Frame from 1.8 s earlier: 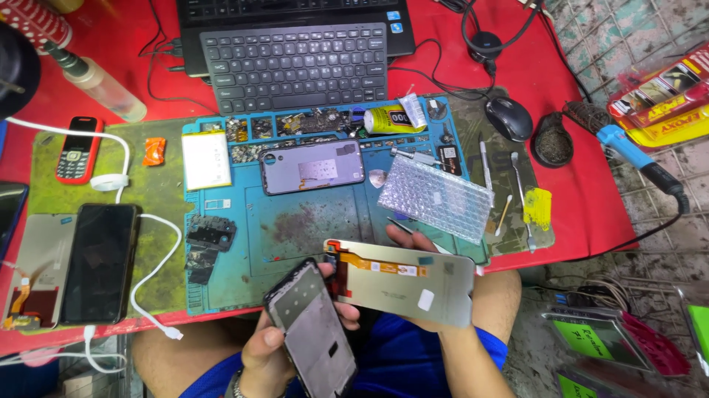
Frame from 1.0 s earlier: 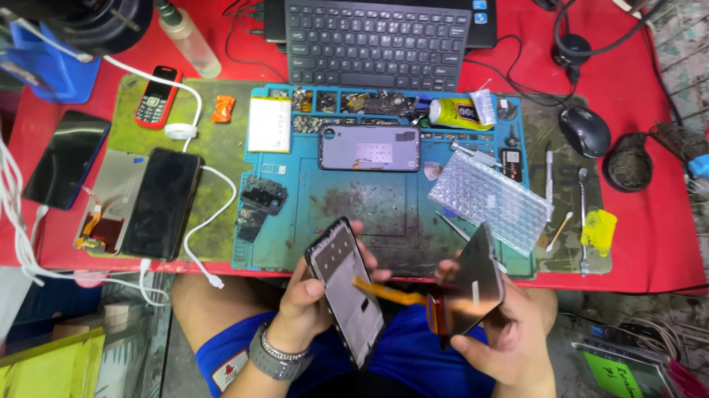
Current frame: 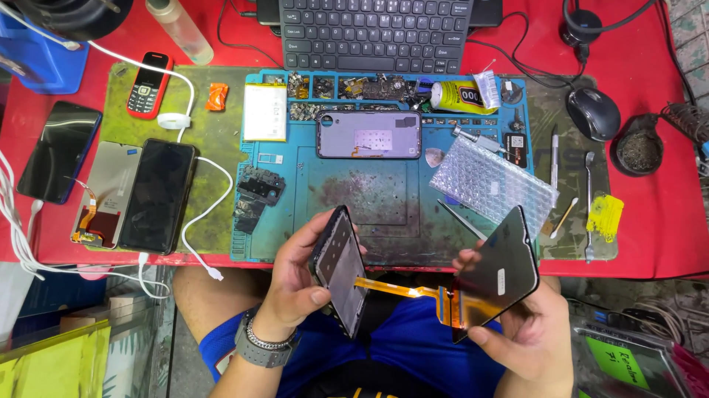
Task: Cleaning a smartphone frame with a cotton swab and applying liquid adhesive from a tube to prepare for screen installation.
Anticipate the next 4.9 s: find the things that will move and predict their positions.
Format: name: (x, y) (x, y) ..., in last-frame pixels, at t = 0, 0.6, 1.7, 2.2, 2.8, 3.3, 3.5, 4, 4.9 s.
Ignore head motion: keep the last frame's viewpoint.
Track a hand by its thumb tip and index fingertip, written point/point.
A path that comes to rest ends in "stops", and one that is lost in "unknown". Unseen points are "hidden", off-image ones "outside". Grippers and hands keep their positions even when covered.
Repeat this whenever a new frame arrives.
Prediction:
black smartphone frame with silver plate: (340, 271) (372, 274) (350, 235) (357, 233) (331, 233) (324, 234) (323, 234) (337, 228) (350, 313)
replacement screen with orange flex cable: (495, 273) (431, 260) (379, 243) (366, 221) (335, 225) (329, 228) (326, 230) (340, 222) (350, 309)
left hand: (325, 292)/(337, 213) (360, 305)/(357, 225) (359, 259)/(351, 196) (361, 229)/(354, 173) (289, 198)/(334, 174) (288, 202)/(339, 177) (299, 213)/(338, 177) (329, 232)/(339, 182) (308, 310)/(385, 255)
right hand: (467, 330)/(478, 260) (421, 325)/(421, 247) (393, 303)/(392, 237) (378, 274)/(381, 220) (370, 294)/(372, 273) (360, 286)/(354, 279) (351, 291)/(348, 284) (350, 277)/(355, 278) (379, 351)/(381, 355)

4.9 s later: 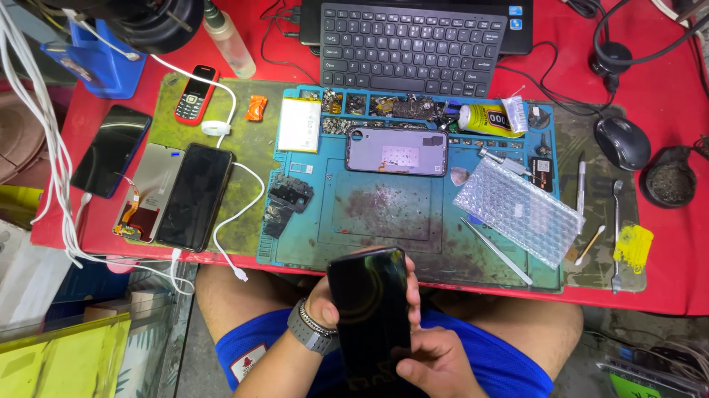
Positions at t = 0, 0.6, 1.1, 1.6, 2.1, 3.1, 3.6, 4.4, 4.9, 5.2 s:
black smartphone frame with silver plate: (373, 323) (381, 332) (376, 280) (375, 284) (385, 299) (377, 261) (382, 262) (377, 253) (400, 244) (396, 239)
replacement screen with orange flex cable: (373, 318) (380, 328) (380, 277) (375, 283) (379, 301) (380, 266) (388, 265) (387, 250) (429, 256) (399, 315)
left hand: (337, 315)/(412, 268) (338, 329)/(419, 281) (336, 248)/(389, 212) (330, 268)/(391, 214) (335, 300)/(413, 236) (340, 215)/(399, 208) (343, 215)/(400, 210) (366, 219)/(365, 196) (430, 225)/(370, 186) (430, 206)/(368, 182)
right hand: (398, 363)/(399, 368) (400, 361)/(398, 369) (411, 366)/(399, 362) (419, 338)/(404, 365) (418, 348)/(405, 351) (414, 314)/(417, 301) (415, 315)/(432, 287) (425, 327)/(409, 269) (430, 280)/(379, 260) (424, 291)/(375, 280)

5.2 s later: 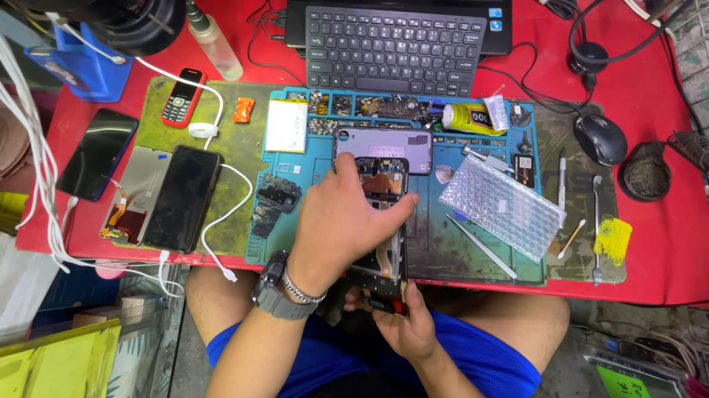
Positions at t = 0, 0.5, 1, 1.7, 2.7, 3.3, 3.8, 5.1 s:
black smartphone frame with silver plate: (382, 232) (346, 193) (379, 222) (369, 228) (379, 231) stops
replacement screen with orange flex cable: (384, 303) (415, 262) (502, 202) stops
yellow adhesive tube: (474, 117) (474, 117) (474, 117) (466, 112) (379, 191) (381, 190) (422, 180) (409, 184)
small black tube cap: (433, 115) (433, 115) (433, 115) (433, 115) (339, 199) (342, 200) (387, 183) (364, 192)
left hand: (414, 198)/(353, 176) (343, 153)/(324, 125) (368, 257)/(341, 187) (353, 261)/(332, 201) (338, 199)/(338, 193) (339, 200)/(338, 193) (326, 231)/(327, 226) (336, 235)/(334, 228)
right hand: (411, 282)/(363, 274) (454, 282)/(401, 283) (581, 196)/(538, 218) (493, 109)/(497, 115) (415, 185)/(414, 183) (418, 193)/(415, 176) (449, 180)/(440, 180) (437, 183)/(426, 179)

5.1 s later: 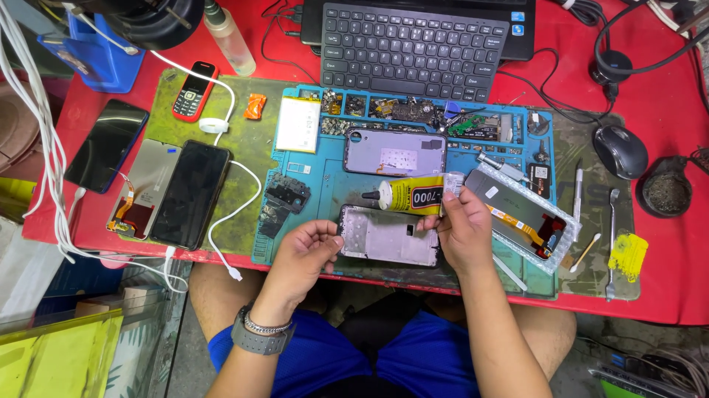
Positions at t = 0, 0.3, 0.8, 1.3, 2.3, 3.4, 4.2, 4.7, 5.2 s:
yellow adhesive tube: (419, 195) (417, 195) (405, 212) (401, 231) (430, 226) (424, 216) (428, 207) (446, 211) (450, 211)
small black tube cap: (370, 196) (367, 195) (357, 224) (360, 243) hidden (380, 204) (317, 154) stops
left hand: (341, 242)/(339, 233) (340, 244)/(334, 233) (392, 251)/(377, 195) (393, 256)/(397, 214) (399, 207)/(392, 218) (384, 198)/(390, 196) (313, 159)/(312, 151) (333, 265)/(355, 199) (369, 265)/(359, 178)
right hand: (447, 192)/(435, 188) (447, 193)/(435, 188) (438, 202)/(430, 192) (412, 241)/(408, 199) (429, 236)/(408, 238) (418, 226)/(404, 213) (421, 218)/(412, 200) (456, 216)/(429, 210) (455, 218)/(430, 207)

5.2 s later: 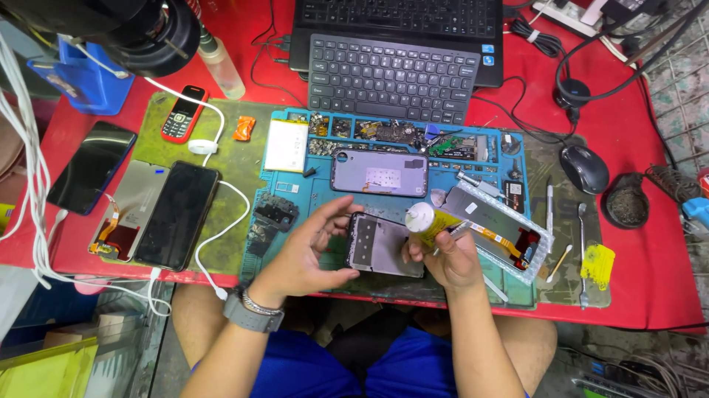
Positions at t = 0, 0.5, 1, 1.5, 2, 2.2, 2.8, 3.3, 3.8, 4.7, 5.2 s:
yellow adhesive tube: (434, 227) (396, 247) (390, 249) (391, 250) (389, 250) (390, 251) (389, 252) (389, 254) (388, 257) stops
right hand: (440, 233)/(416, 224) (393, 261)/(396, 238) (390, 255)/(390, 242) (391, 256)/(391, 247) (390, 256)/(390, 247) (389, 255)/(390, 248) (389, 258)/(390, 250) (390, 259)/(389, 251) (388, 262)/(389, 254) stops

